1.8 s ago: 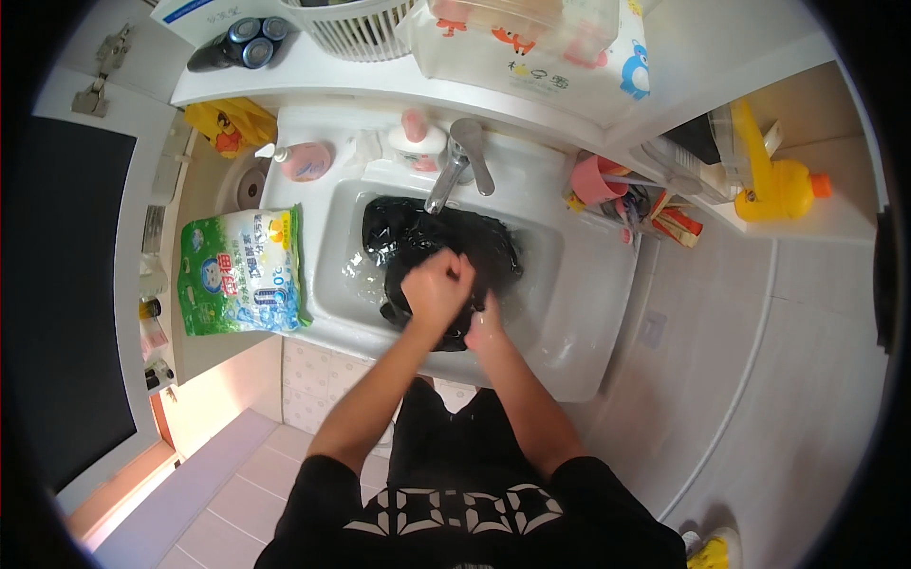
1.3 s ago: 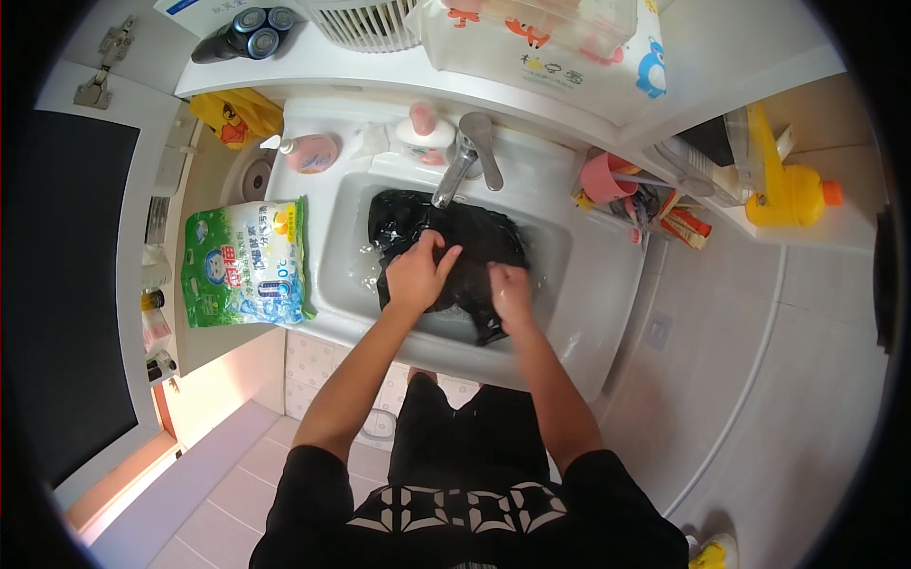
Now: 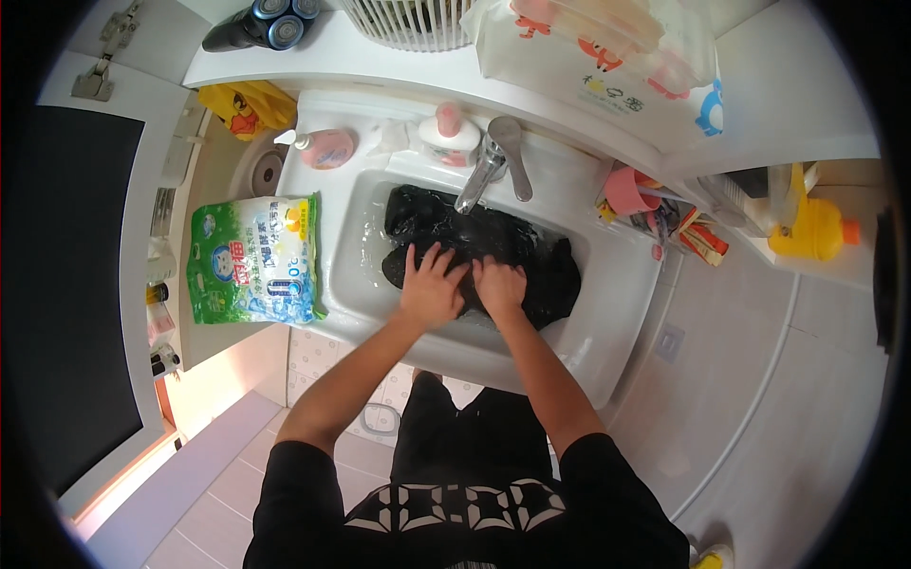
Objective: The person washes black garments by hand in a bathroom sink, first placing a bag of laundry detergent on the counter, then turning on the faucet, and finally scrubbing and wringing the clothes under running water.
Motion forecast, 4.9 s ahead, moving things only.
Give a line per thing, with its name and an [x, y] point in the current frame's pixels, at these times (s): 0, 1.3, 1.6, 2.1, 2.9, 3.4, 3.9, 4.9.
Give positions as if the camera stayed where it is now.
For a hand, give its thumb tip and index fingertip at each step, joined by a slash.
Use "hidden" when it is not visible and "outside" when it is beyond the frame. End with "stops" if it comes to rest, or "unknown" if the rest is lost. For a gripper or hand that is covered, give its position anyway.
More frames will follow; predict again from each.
black garment: [491, 282] [469, 283] [474, 282] [486, 273] [522, 281] [601, 313] [596, 304] [606, 294]
wet black garment with waistband: [431, 222] [431, 222] [431, 222] [431, 222] [431, 222] [431, 222] [431, 222] [462, 252]
left hand: [458, 297]/[466, 259] [421, 273]/[405, 245] [431, 301]/[414, 252] [471, 303]/[460, 264] [508, 282]/[504, 255] [596, 320]/[590, 285] [573, 304]/[566, 277] [478, 287]/[492, 241]
right hand: [477, 261]/[488, 270] [482, 294]/[481, 278] [489, 300]/[485, 285] [507, 244]/[477, 237] [533, 263]/[515, 262] [623, 297]/[635, 285] [546, 352]/[596, 316] [503, 331]/[527, 295]

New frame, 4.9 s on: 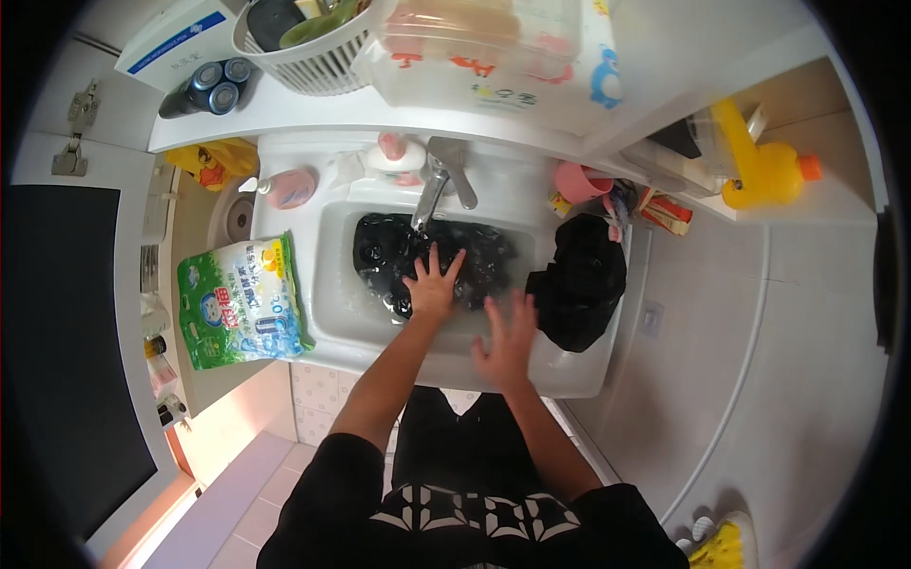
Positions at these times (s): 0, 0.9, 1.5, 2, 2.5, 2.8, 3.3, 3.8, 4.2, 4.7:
wet black garment with waistband: [424, 266] [415, 279] [420, 279] [428, 280] [408, 279] [397, 282] [402, 293] [389, 293] [390, 291] [407, 314]
left hand: [458, 297]/[463, 251] [387, 284]/[407, 256] [382, 296]/[379, 263] [402, 279]/[402, 282] [320, 265]/[328, 269] [303, 248]/[312, 248] [422, 330]/[412, 305] [358, 279]/[380, 278] [348, 275]/[353, 282] [360, 264]/[362, 272]
right hand: [485, 335]/[501, 297] [457, 275]/[445, 270] [455, 306]/[464, 287] [446, 309]/[466, 279] [456, 314]/[467, 304] [449, 329]/[462, 328] [414, 273]/[419, 286] [398, 351]/[422, 278] [454, 294]/[447, 271] [469, 287]/[462, 286]

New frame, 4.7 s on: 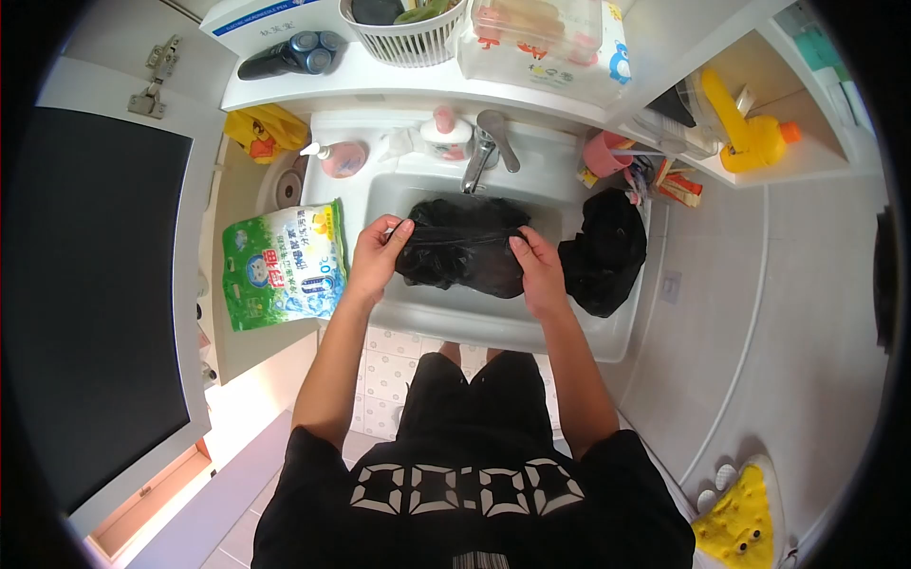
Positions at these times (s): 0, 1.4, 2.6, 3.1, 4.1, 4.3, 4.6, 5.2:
wet black garment with waistband: [461, 253] [490, 253] [467, 251] [431, 256] [461, 266] [458, 251] [432, 257] [424, 257]
left hand: [411, 222]/[412, 230] [444, 267]/[449, 264] [410, 256]/[425, 259] [399, 239]/[426, 232] [457, 277]/[469, 268] [433, 249]/[434, 252] [412, 230]/[427, 228] [372, 236]/[375, 242]
right hand: [509, 241]/[503, 242] [538, 232]/[533, 233] [515, 235]/[514, 241] [460, 271]/[459, 260] [502, 296]/[502, 290] [503, 275]/[508, 264] [449, 290]/[459, 262] [496, 255]/[494, 263]

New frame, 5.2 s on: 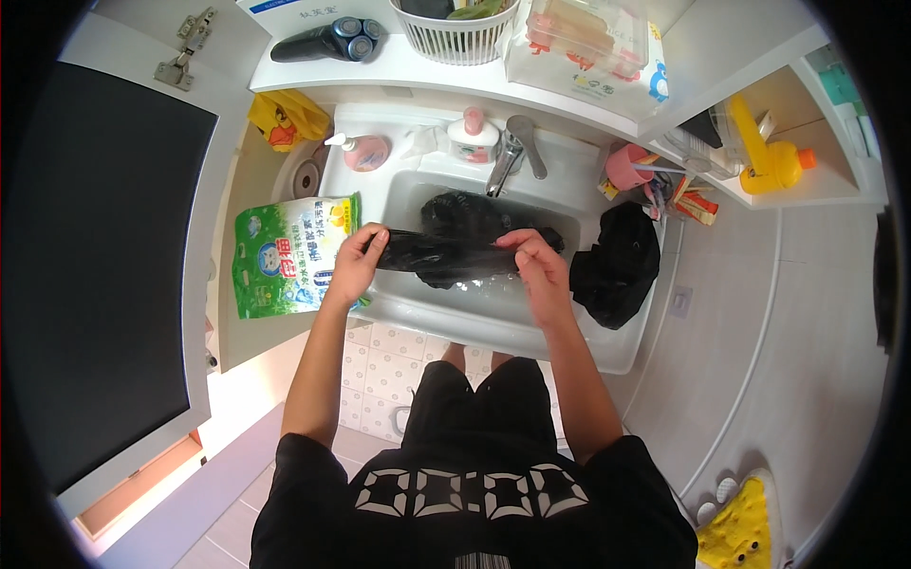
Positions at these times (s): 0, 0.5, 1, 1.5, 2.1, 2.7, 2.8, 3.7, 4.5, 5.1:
wet black garment with waistband: [446, 256] [418, 267] [438, 260] [440, 257] [466, 248] [462, 254] [468, 257] [457, 268] [465, 245] [463, 265]
left hand: [393, 232]/[395, 238] [395, 252]/[389, 243] [428, 250]/[422, 236] [415, 245]/[417, 244] [513, 279]/[492, 284] [491, 247]/[482, 252] [512, 282]/[504, 285] [475, 242]/[469, 250] [510, 264]/[500, 268] [485, 246]/[478, 253]
right hand: [518, 259]/[516, 267] [438, 271]/[437, 256] [431, 238]/[434, 230] [463, 234]/[466, 227] [494, 246]/[477, 243] [480, 237]/[467, 243] [489, 241]/[489, 256] [472, 252]/[460, 254] [488, 249]/[479, 257] [478, 253]/[459, 251]

